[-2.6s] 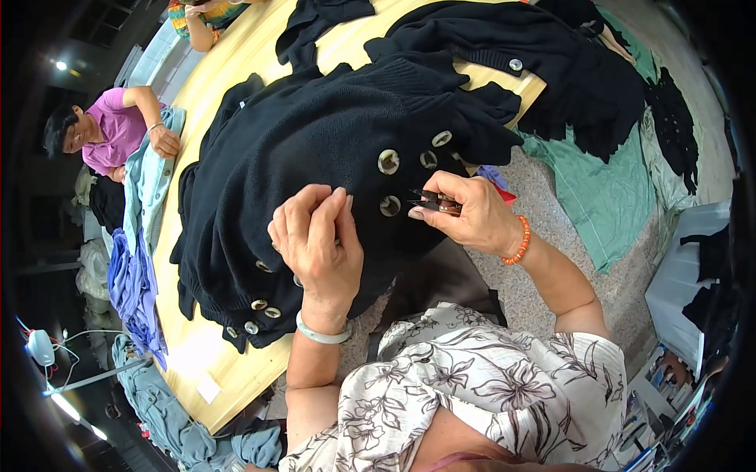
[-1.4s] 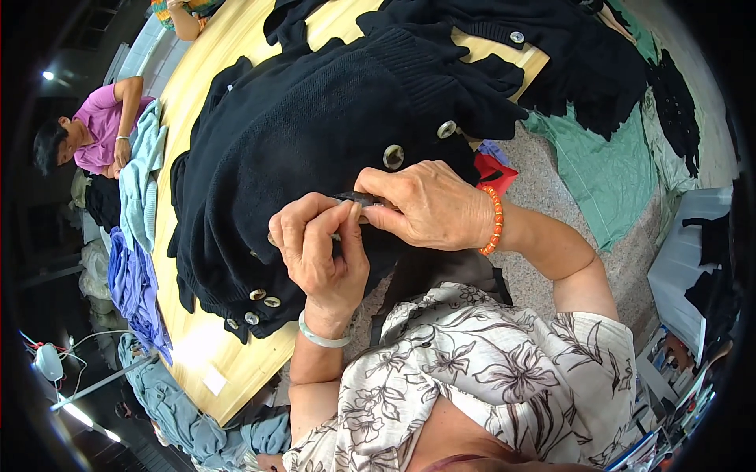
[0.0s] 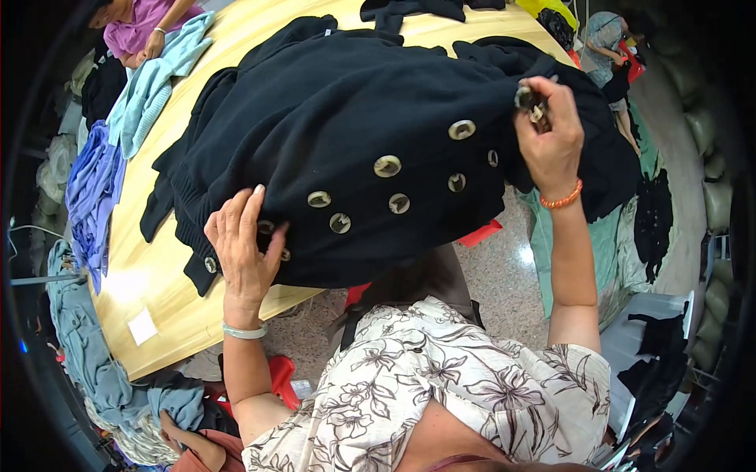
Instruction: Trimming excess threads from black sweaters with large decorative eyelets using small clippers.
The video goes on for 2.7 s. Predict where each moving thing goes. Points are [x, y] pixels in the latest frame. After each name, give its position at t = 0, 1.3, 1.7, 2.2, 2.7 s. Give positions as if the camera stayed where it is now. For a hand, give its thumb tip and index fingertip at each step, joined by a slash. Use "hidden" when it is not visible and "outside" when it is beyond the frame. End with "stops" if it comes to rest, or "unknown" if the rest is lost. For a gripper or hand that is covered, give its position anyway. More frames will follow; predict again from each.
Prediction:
small thread clippers: [537, 112] [525, 60] [533, 81] [536, 100] [529, 112]
black cardigan with large buttons: [366, 147] [335, 115] [355, 107] [357, 117] [328, 125]
left hand: [274, 227]/[260, 188] [222, 178]/[220, 162] [185, 187]/[186, 172] [176, 190]/[179, 175] [167, 192]/[173, 177]
right hand: [519, 101]/[528, 82] [504, 58]/[503, 51] [509, 98]/[499, 76] [510, 105]/[500, 87] [518, 106]/[512, 113]

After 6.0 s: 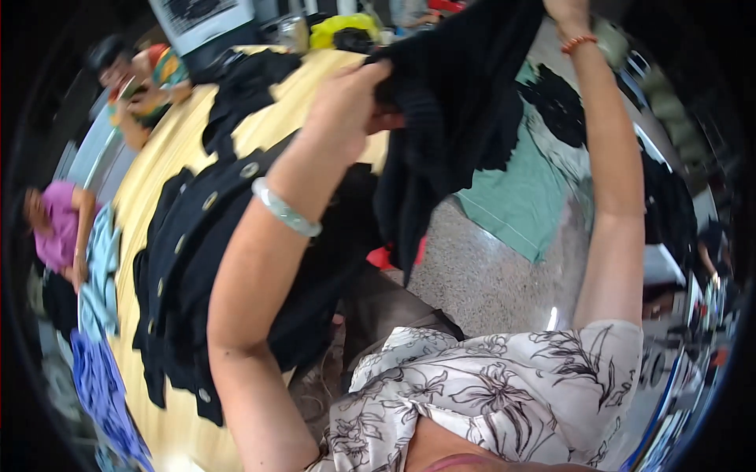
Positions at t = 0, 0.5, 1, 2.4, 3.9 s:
black cardigan with large buttons: [455, 94] [360, 101] [216, 138] [262, 246] [206, 236]

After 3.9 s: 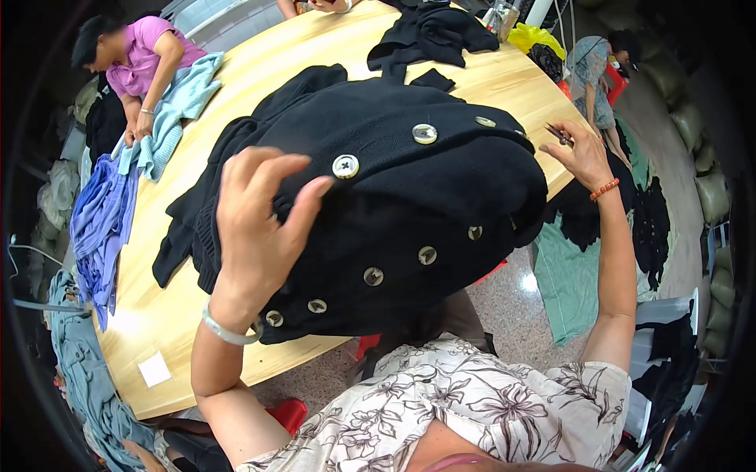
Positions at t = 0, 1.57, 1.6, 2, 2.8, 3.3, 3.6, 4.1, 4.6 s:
small thread clippers: [560, 135] [360, 196] [359, 195] [351, 195] [420, 196] [400, 212] [386, 218] [373, 227] [376, 225]
black cardigan with large buttons: [384, 165] [408, 168] [408, 168] [408, 166] [356, 191] [360, 185] [361, 183] [371, 174] [346, 193]
left hand: [321, 185]/[299, 165] [327, 191]/[325, 186] [328, 191]/[326, 186] [334, 194]/[331, 192] [282, 231]/[251, 210] [279, 228]/[272, 222] [278, 227]/[267, 224] [273, 237]/[266, 240] [256, 243]/[244, 246]
right hand: [542, 148]/[554, 130] [369, 212]/[388, 195] [369, 211]/[388, 195] [359, 210]/[378, 197] [410, 216]/[433, 204] [393, 233]/[412, 211] [385, 237]/[403, 218] [370, 244]/[389, 225] [373, 242]/[393, 225]

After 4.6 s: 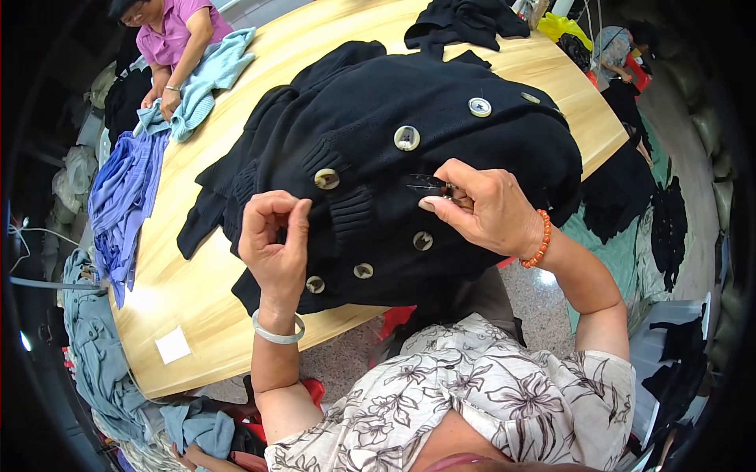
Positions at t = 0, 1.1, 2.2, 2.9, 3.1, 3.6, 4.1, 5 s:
small thread clippers: [432, 186] [398, 195] [368, 182] [342, 180] [338, 181] [360, 169] [375, 168] [533, 132]
black cardigan with large buttons: [408, 151] [407, 149] [404, 149] [402, 144] [401, 141] [402, 139] [407, 143] [454, 137]
left hand: [306, 201]/[293, 203] [318, 188]/[316, 183] [317, 195]/[314, 190] [336, 190]/[324, 167] [335, 191]/[326, 169] [333, 189]/[328, 180] [328, 190]/[313, 171] [370, 157]/[372, 140]
right hand: [428, 203]/[449, 188] [398, 212]/[415, 193] [366, 197]/[385, 185] [359, 183]/[348, 165] [358, 182]/[351, 168] [342, 176]/[346, 172] [359, 176]/[363, 169] [517, 127]/[504, 117]

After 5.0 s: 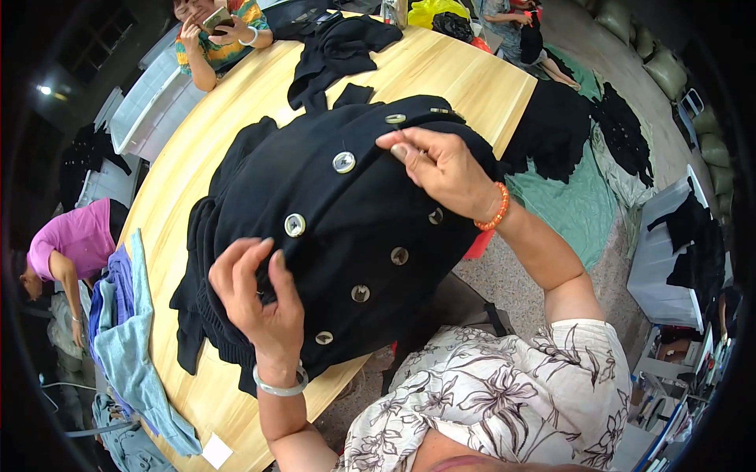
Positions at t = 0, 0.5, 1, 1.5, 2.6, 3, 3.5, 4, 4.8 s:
small thread clippers: [413, 149] [398, 193] [397, 198] [385, 192] [420, 163] [425, 130] [443, 180] [449, 186] [421, 177]
black cardigan with large buttons: [343, 195] [359, 180] [356, 178] [358, 181] [347, 191] [371, 176] [399, 173] [404, 166] [386, 174]
left hand: [276, 253]/[269, 241] [365, 168]/[331, 159] [335, 188]/[332, 188] [324, 199]/[322, 197] [436, 297]/[424, 295] [375, 148]/[366, 132] [409, 167]/[401, 142] [395, 172]/[399, 167] [422, 229]/[435, 223]
right hand: [395, 154]/[381, 150] [402, 199]/[383, 175] [403, 203]/[383, 181] [391, 209]/[389, 184] [408, 180]/[419, 157] [420, 135]/[415, 120] [444, 165]/[439, 155] [445, 180]/[437, 162] [426, 188]/[432, 172]

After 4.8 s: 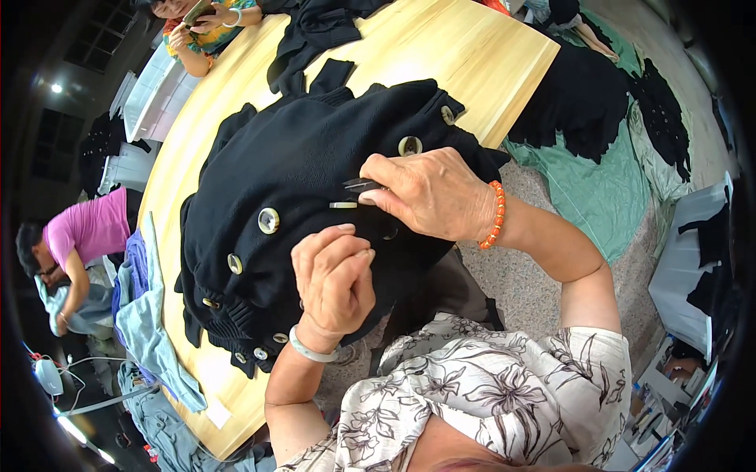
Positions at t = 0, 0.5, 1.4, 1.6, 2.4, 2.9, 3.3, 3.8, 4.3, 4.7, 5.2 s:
small thread clippers: [364, 186] [372, 179] [360, 211] [363, 212] [456, 135] [425, 162] [443, 154] [466, 130] [494, 117] [513, 117] [499, 115]
black cardigan with large buttons: [325, 183] [330, 184] [328, 186] [320, 187] [332, 182] [340, 174] [338, 175] [354, 178] [366, 176] [328, 186] [328, 187]
left hand: [359, 248]/[364, 250] [361, 210]/[342, 174] [335, 214]/[332, 212] [342, 214]/[338, 211] [425, 224]/[414, 213] [388, 183]/[367, 114] [392, 183]/[397, 167] [390, 171]/[392, 168] [460, 162]/[456, 121] [481, 169]/[470, 163] [468, 177]/[452, 185]
right hand: [369, 199]/[379, 179] [379, 194]/[389, 172] [368, 226]/[374, 199] [368, 225]/[372, 200] [417, 155]/[420, 127] [406, 173]/[415, 166] [422, 164]/[423, 164] [449, 126]/[440, 139] [475, 115]/[474, 151] [488, 121]/[490, 148] [477, 121]/[492, 153]

